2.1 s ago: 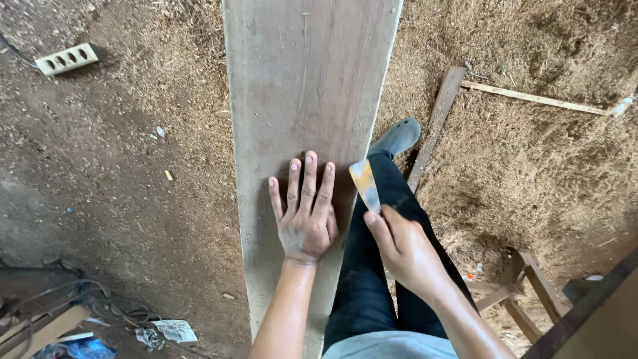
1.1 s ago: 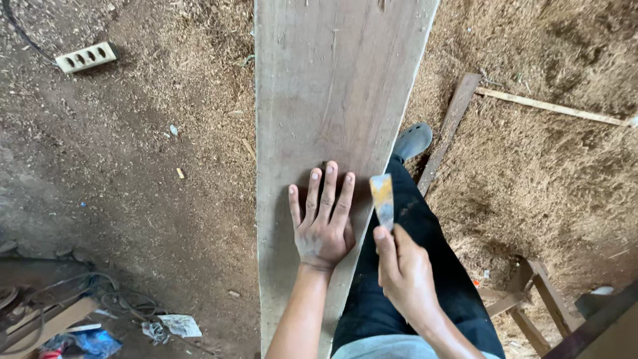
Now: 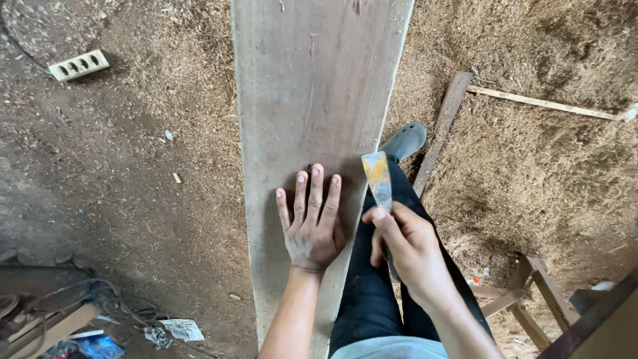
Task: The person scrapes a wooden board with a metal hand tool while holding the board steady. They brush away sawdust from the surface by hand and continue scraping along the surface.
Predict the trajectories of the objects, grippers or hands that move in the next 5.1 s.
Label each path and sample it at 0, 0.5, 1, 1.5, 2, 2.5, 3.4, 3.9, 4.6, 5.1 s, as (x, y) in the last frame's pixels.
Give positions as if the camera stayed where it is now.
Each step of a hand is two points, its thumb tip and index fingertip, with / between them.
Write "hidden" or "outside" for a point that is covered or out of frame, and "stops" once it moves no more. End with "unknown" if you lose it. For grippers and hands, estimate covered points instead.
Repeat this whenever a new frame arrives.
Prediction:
rusty metal scraper with dark handle: (384, 203) (384, 166) (376, 194) (372, 205) (374, 199) (386, 159) (375, 200) (386, 149) (386, 166) (387, 157)
right hand: (380, 213)/(370, 228) (380, 178)/(372, 207) (377, 199)/(366, 220) (383, 225)/(366, 246) (382, 197)/(364, 220) (401, 186)/(385, 212) (388, 199)/(378, 227) (392, 170)/(377, 201) (393, 185)/(381, 212) (395, 164)/(383, 195)

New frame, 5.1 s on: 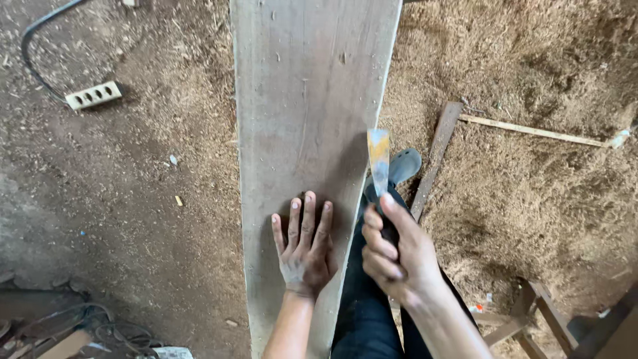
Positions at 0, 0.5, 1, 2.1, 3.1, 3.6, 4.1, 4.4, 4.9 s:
rusty metal scraper with dark handle: (381, 185) (368, 218) (368, 188) (370, 198) (370, 208) (366, 166) (370, 205) (370, 199) (364, 164)
left hand: (323, 232)/(325, 204) (331, 180)/(323, 142) (331, 188)/(323, 152) (331, 192)/(325, 154) (329, 187)/(323, 147) (327, 185)/(318, 148) stops
right hand: (388, 193)/(377, 222) (373, 210)/(366, 240) (375, 207)/(363, 235) (381, 200)/(371, 230) (378, 208)/(368, 238) (381, 187)/(373, 219) (383, 206)/(374, 239) (383, 200)/(375, 233) (373, 185)/(360, 218)

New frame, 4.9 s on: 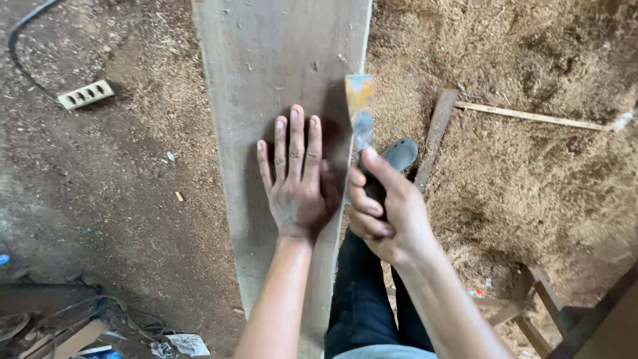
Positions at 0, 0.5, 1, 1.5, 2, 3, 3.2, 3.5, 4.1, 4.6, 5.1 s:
rusty metal scraper with dark handle: (363, 138) (366, 173) (372, 137) (366, 154) (372, 182) (369, 169) (373, 167) (367, 183) (364, 178) (360, 145) (369, 167)
right hand: (372, 159)/(360, 194) (378, 171)/(372, 203) (384, 162)/(377, 194) (380, 164)/(370, 197) (375, 213)/(380, 198) (367, 195)/(377, 170) (373, 199)/(379, 176) (370, 217)/(360, 208) (362, 210)/(355, 186) (359, 187)/(352, 166) (376, 203)/(360, 189)

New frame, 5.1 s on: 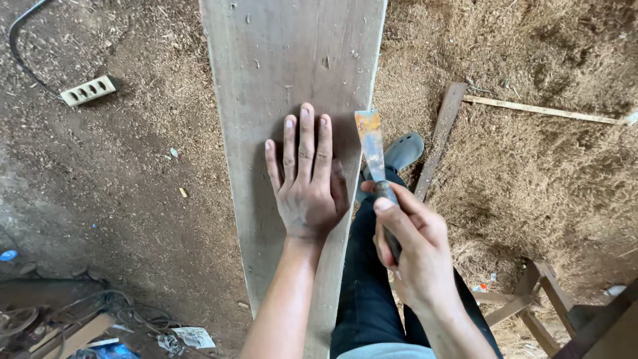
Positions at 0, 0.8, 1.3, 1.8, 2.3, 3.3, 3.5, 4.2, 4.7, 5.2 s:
rusty metal scraper with dark handle: (377, 172) (375, 153) (374, 185) (368, 175) (373, 164) (488, 172) (479, 169) (487, 152) (496, 155) (486, 160)
left hand: (332, 160)/(322, 118) (330, 163)/(321, 122) (334, 161)/(326, 117) (325, 167)/(319, 122) (325, 164)/(310, 125) (389, 146)/(357, 94) (411, 176)/(424, 133) (423, 123)/(415, 64) (429, 50)/outside (442, 92)/(456, 21)
right hand: (384, 208)/(367, 194) (374, 195)/(361, 181) (376, 202)/(364, 186) (370, 202)/(360, 189) (370, 192)/(355, 182) (484, 203)/(464, 181) (477, 198)/(456, 178) (494, 192)/(467, 171) (496, 186)/(474, 167) (481, 184)/(463, 166)

